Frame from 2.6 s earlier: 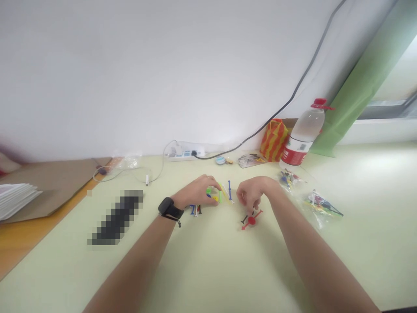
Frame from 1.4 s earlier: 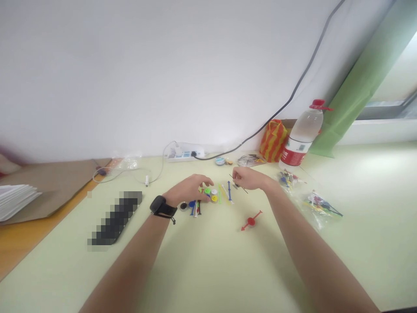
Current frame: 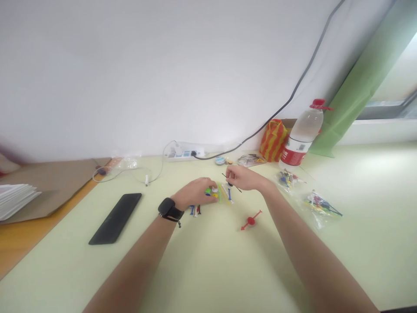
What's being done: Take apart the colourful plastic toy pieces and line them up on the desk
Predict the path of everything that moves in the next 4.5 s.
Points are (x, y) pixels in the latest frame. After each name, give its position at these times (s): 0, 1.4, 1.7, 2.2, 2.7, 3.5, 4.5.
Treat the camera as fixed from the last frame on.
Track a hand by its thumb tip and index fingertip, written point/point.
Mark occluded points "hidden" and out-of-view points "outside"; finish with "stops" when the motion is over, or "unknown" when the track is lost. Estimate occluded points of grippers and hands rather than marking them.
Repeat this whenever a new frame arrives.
black plastic stick: (232, 183) (225, 186) (226, 199) stops
black plastic disc: (231, 184) (215, 198) (212, 206) (212, 205) (209, 205) (205, 204) (205, 204)
red plastic stick: (251, 221) (251, 221) (251, 221) (251, 222) (252, 226) (225, 176) (227, 184)
red plastic disc: (251, 221) (251, 221) (251, 221) (252, 222) (249, 222) (225, 173) (219, 196)
left hand: (218, 200)/(218, 191) (217, 205)/(218, 202) (212, 214)/(212, 209) (210, 210)/(210, 203) (215, 206)/(212, 201) (225, 170)/(229, 167) (221, 202)/(222, 201)
right hand: (229, 181)/(230, 180) (223, 186)/(220, 182) (227, 193)/(228, 191) (252, 230)/(246, 217) (244, 221)/(237, 217) (224, 163)/(219, 153) (227, 186)/(223, 180)

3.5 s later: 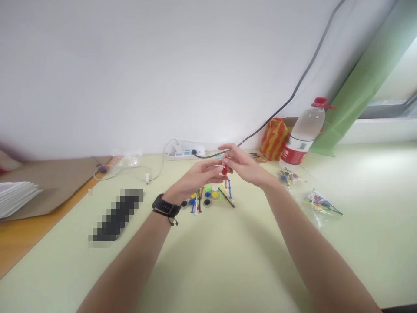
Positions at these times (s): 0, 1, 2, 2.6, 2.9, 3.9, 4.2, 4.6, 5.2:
black plastic stick: (227, 197) (227, 197) (230, 204) (226, 206) (222, 207) (218, 208) stops
red plastic stick: (225, 175) (227, 183) (223, 188) hidden hidden hidden hidden hidden hidden
red plastic disc: (225, 171) (219, 195) (217, 202) (211, 203) stops
blue plastic stick: (230, 189) (230, 189) (223, 186) (221, 188) (218, 190) stops
left hand: (225, 169)/(229, 166) (221, 201)/(222, 199) (217, 208)/(218, 205) (207, 189)/(205, 181) (194, 188)/(189, 185) (182, 208)/(189, 182) (184, 207)/(190, 183) (198, 187)/(192, 180) (200, 187)/(196, 182)
right hand: (224, 161)/(219, 151) (227, 185)/(223, 179) (226, 198)/(223, 191) (223, 197)/(219, 192) (220, 198)/(216, 193) (221, 199)/(215, 192) (219, 200)/(214, 193) (253, 173)/(255, 173) unknown

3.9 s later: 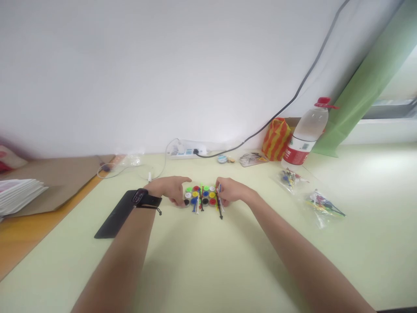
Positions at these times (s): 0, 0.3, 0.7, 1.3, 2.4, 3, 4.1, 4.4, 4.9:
clear plastic bag: (291, 178) (291, 178) hidden hidden (270, 158) (261, 146) hidden hidden hidden
red plastic stick: hidden hidden hidden hidden hidden (238, 174) (245, 176) (229, 167) (222, 160)
red plastic disc: hidden hidden hidden hidden hidden (237, 172) (230, 169) (228, 168) (222, 160)
left hand: (184, 207)/(191, 181) (186, 205)/(191, 182) (199, 186)/(194, 179) (202, 186)/(198, 181) (220, 197)/(220, 190) (219, 196)/(219, 191) (218, 190)/(222, 183) (223, 172)/(228, 165) (226, 165)/(220, 160)
right hand: (222, 198)/(217, 192) (220, 199)/(215, 192) (255, 172)/(256, 173) unknown

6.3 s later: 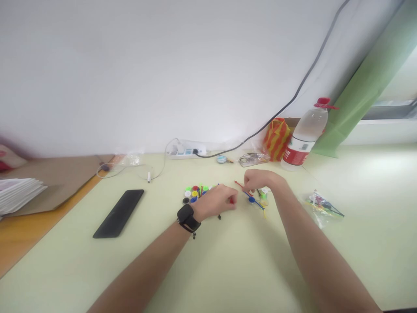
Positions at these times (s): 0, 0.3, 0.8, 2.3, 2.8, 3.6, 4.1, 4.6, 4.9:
blue plastic stick: (253, 201) (256, 202) (244, 187) (228, 173) (237, 174) (236, 190) (242, 192) (243, 193) (246, 197)
blue plastic disc: (251, 200) (255, 202) (243, 186) (228, 168) (233, 190) hidden hidden hidden hidden
left hand: (233, 207)/(234, 208) (235, 204)/(235, 206) (235, 193)/(238, 187) (230, 172)/(234, 169) (237, 193)/(236, 194) (243, 204)/(241, 211) (241, 214)/(242, 203) (246, 223)/(242, 199) (247, 221)/(242, 197)
right hand: (247, 194)/(250, 193) (253, 207)/(251, 197) (242, 184)/(239, 179) (230, 171)/(230, 169) (238, 181)/(233, 178) (237, 191)/(238, 187) (243, 190)/(240, 188) stops

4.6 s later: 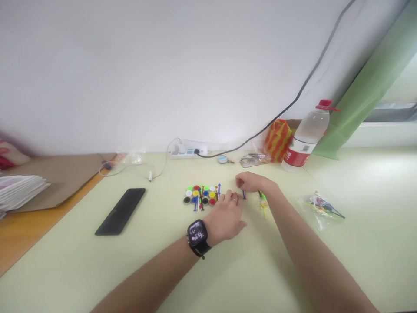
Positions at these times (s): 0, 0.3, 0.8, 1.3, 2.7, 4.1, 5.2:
white plastic stick: hidden hidden (270, 191) (268, 188) (226, 169) (247, 194) (247, 194)
white plastic disc: hidden hidden hidden (268, 188) (225, 166) (229, 198) (227, 198)
black plastic stick: hidden hidden (259, 192) (259, 192) (259, 192) (266, 184) (231, 175)
left hand: (247, 224)/(243, 200) (248, 221)/(243, 197) (247, 221)/(242, 197) (247, 220)/(242, 197) (227, 171)/(229, 166) (232, 199)/(235, 197) (232, 172)/(234, 166)
right hand: (246, 190)/(240, 189) (246, 193)/(240, 191) (259, 194)/(257, 190) (262, 184)/(258, 184) (227, 170)/(225, 166) (263, 183)/(262, 179) (232, 171)/(228, 168)

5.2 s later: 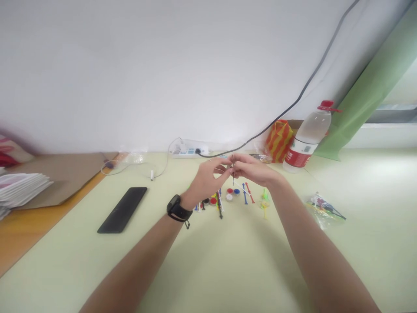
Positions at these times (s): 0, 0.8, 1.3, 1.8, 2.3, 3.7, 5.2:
black plastic stick: (233, 174) (239, 177) (245, 185) (242, 192) stops
black plastic disc: (232, 165) (231, 170) (242, 204) (236, 197) stops
green plastic stick: (265, 197) (265, 197) (265, 197) (266, 198) (266, 196) (233, 172) (243, 193)
green plastic disc: (265, 197) (265, 197) (265, 197) (265, 196) (266, 195) (233, 176) (233, 204)
left hand: (234, 171)/(235, 166) (235, 174)/(236, 174) (244, 210)/(246, 209) (237, 200)/(240, 202) (233, 188)/(234, 186) (235, 182)/(237, 179) (235, 212)/(238, 208)
right hand: (233, 171)/(229, 167) (231, 175)/(232, 173) (246, 187)/(244, 183) (264, 206)/(269, 201) (263, 195)/(265, 194) (237, 181)/(233, 175) (262, 195)/(262, 192)

